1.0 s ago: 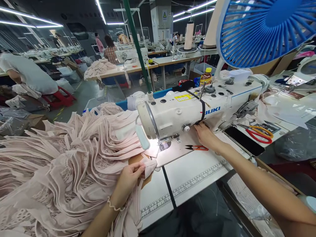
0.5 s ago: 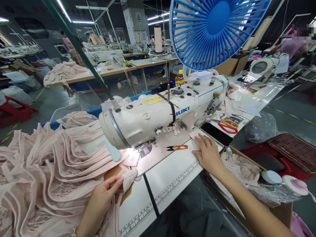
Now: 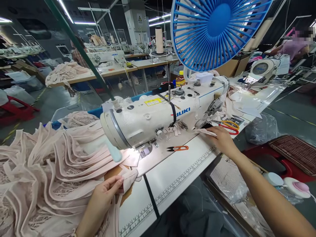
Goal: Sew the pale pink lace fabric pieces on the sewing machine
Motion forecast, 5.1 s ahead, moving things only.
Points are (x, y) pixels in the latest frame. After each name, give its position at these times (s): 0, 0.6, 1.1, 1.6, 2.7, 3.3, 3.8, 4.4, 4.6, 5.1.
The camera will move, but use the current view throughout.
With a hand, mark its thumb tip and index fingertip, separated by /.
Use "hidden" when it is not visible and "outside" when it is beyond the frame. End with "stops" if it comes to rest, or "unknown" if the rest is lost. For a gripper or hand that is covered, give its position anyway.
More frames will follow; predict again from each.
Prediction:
stack of pale printed labels: (204, 132) (196, 138) (193, 138) (194, 140) stops
right hand: (208, 134)/(203, 131) (200, 140)/(197, 139) (197, 141)/(189, 135) (189, 146)/(189, 138) (128, 174)/(132, 178) (138, 176)/(141, 181) (144, 176)/(143, 178) (140, 180)/(143, 187) (144, 175)/(144, 181) (144, 180)/(142, 182)

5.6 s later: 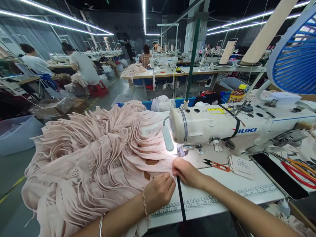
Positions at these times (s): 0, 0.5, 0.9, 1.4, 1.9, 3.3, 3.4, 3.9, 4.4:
pale pink lace fabric piece: (165, 165) (171, 163) (165, 169) (167, 171) (163, 171) (164, 174) (164, 173) (166, 172) (167, 171)
left hand: (174, 182)/(173, 185) (168, 173)/(168, 178) (169, 165)/(166, 171) (167, 164)/(163, 176) (166, 164)/(163, 176) (167, 163)/(161, 176) (168, 163)/(161, 177) (167, 162)/(161, 175) (167, 165)/(165, 177)
right hand: (175, 170)/(177, 173) (180, 163)/(179, 164) (169, 169)/(173, 173) (168, 170)/(174, 175) (168, 172)/(168, 176) (168, 171)/(166, 173) (169, 169)/(169, 174) (169, 172)/(169, 171) (175, 169)/(175, 177)

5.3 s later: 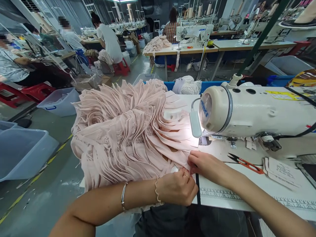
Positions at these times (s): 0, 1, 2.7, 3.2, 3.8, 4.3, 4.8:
pale pink lace fabric piece: (183, 160) (182, 160) (190, 159) (187, 157) (187, 157) (188, 156) (192, 153)
left hand: (193, 184)/(189, 183) (192, 184)/(188, 183) (191, 158)/(188, 158) (189, 154)/(185, 160) (190, 151)/(186, 158) (190, 151)/(182, 159) (190, 154)/(187, 162)

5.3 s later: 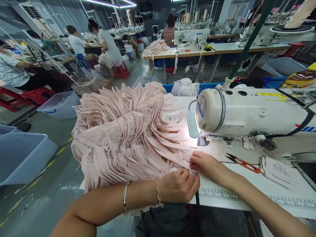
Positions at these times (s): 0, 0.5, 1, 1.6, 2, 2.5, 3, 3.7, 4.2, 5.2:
pale pink lace fabric piece: (184, 161) (184, 162) (182, 161) (185, 159) (188, 156) (186, 154) (185, 157) (190, 156) (189, 152) (187, 145)
left hand: (194, 182)/(196, 175) (194, 184)/(195, 177) (193, 184)/(194, 177) (195, 186)/(191, 182) (197, 186)/(191, 180) (183, 149)/(182, 153) (188, 149)/(183, 153) (191, 157)/(190, 145) unknown
right hand: (194, 164)/(194, 169) (193, 163)/(196, 167) (196, 166)/(194, 171) (195, 153)/(198, 159) (201, 154)/(202, 157) (193, 155)/(190, 157) (192, 158)/(190, 159) (215, 169)/(217, 175) (205, 151)/(201, 152) (227, 160)/(222, 159)

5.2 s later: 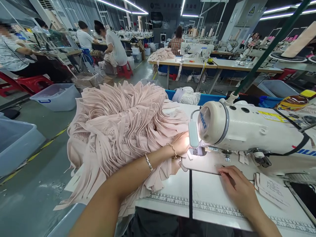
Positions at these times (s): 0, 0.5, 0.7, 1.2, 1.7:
orange thread snips: (237, 178) (237, 179) (241, 182) (228, 181) (207, 156)
left hand: (194, 146)/(192, 146) (196, 141)/(194, 143) (198, 139)/(196, 136) (190, 138)/(191, 139) (186, 135)/(188, 138)
right hand: (223, 173)/(218, 172) (236, 180)/(236, 175) (240, 180)/(236, 178) (222, 179)/(224, 176) (206, 157)/(208, 164)

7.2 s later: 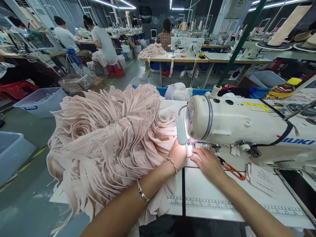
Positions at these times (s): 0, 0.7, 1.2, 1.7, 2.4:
left hand: (186, 148)/(190, 142) (182, 155)/(183, 155) (182, 156)/(190, 151) (182, 155)/(188, 152) (180, 154)/(188, 151)
right hand: (193, 155)/(192, 153) (199, 150)/(195, 149) (203, 149)/(200, 151) (203, 154)/(194, 154) (204, 155)/(196, 156)

